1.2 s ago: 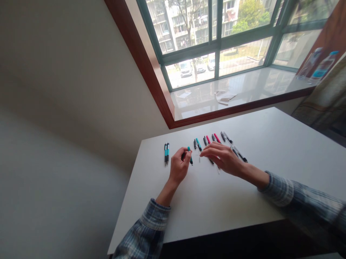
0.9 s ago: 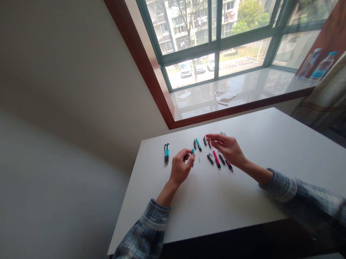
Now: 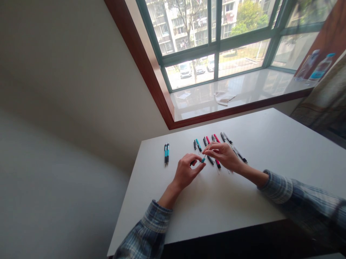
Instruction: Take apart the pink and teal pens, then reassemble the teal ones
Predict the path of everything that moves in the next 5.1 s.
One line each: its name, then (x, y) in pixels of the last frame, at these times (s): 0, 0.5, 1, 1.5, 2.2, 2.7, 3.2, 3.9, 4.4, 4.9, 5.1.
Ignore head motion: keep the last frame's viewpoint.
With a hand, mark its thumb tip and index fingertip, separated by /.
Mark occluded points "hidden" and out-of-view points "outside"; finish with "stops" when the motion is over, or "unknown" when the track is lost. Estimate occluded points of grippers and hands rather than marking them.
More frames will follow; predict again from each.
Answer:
teal pen barrel with black grip: (203, 161) (201, 161) (191, 152) (191, 156) (200, 170) (201, 171) (200, 168) (200, 163) (205, 168) (193, 163) (197, 165)
black pen top with clip: (190, 161) (190, 161) (181, 156) (183, 158) (192, 166) (192, 166) (191, 165) (190, 163) (194, 165) (204, 143) (209, 140)
thin ink refill: (206, 155) (198, 147) (185, 141) (190, 143) (203, 154) (204, 155) (202, 153) (197, 147) (199, 152) (189, 145) (193, 149)
small metal pen spring: hidden hidden hidden (200, 149) (205, 145) (205, 148) (202, 154) hidden hidden hidden hidden
left hand: (205, 164)/(203, 163) (204, 158)/(202, 159) (192, 151)/(191, 151) (194, 154)/(192, 155) (205, 167)/(202, 170) (206, 167)/(202, 170) (204, 165)/(201, 167) (202, 160)/(203, 163) (204, 165)/(207, 167) (194, 155)/(197, 159) (198, 160)/(201, 163)
right hand: (205, 153)/(204, 155) (203, 158)/(199, 153) (201, 159)/(200, 161) (201, 152)/(201, 154) (207, 145)/(207, 140) (206, 146)/(205, 141) (203, 154)/(201, 147) (202, 153)/(200, 153) (202, 163)/(198, 164) (210, 140)/(210, 141) (214, 135)/(212, 135)

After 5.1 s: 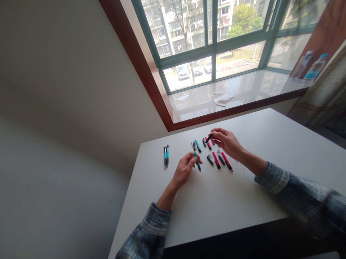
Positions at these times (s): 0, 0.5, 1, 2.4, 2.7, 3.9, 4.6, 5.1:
teal pen barrel with black grip: (197, 162) (201, 168) (202, 167) (202, 167) (201, 166) (201, 164) stops
black pen top with clip: (209, 137) (209, 138) (207, 141) (205, 146) (204, 150) stops
thin ink refill: (192, 147) (204, 152) (205, 152) (204, 154) hidden hidden hidden hidden
left hand: (198, 157)/(201, 161) (205, 162)/(205, 168) (205, 162)/(205, 168) (205, 162)/(206, 167) (205, 161)/(206, 166) stops
right hand: (213, 132)/(212, 132) (213, 133)/(210, 132) (211, 136)/(208, 134) (207, 142)/(204, 140) (206, 145)/(202, 143) (203, 150)/(203, 151) stops

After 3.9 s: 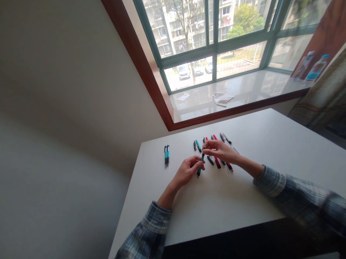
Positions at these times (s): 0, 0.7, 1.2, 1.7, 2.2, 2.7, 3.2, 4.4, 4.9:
teal pen barrel with black grip: (201, 165) (200, 165) (200, 165) (200, 165) (199, 165) (199, 165) (200, 165) (198, 157) (191, 153)
left hand: (204, 161)/(205, 168) (205, 161)/(205, 167) (205, 160)/(205, 166) (204, 160)/(205, 165) (204, 160)/(205, 166) (205, 160)/(205, 165) (204, 160)/(205, 166) (202, 159)/(203, 159) (192, 155)/(194, 152)

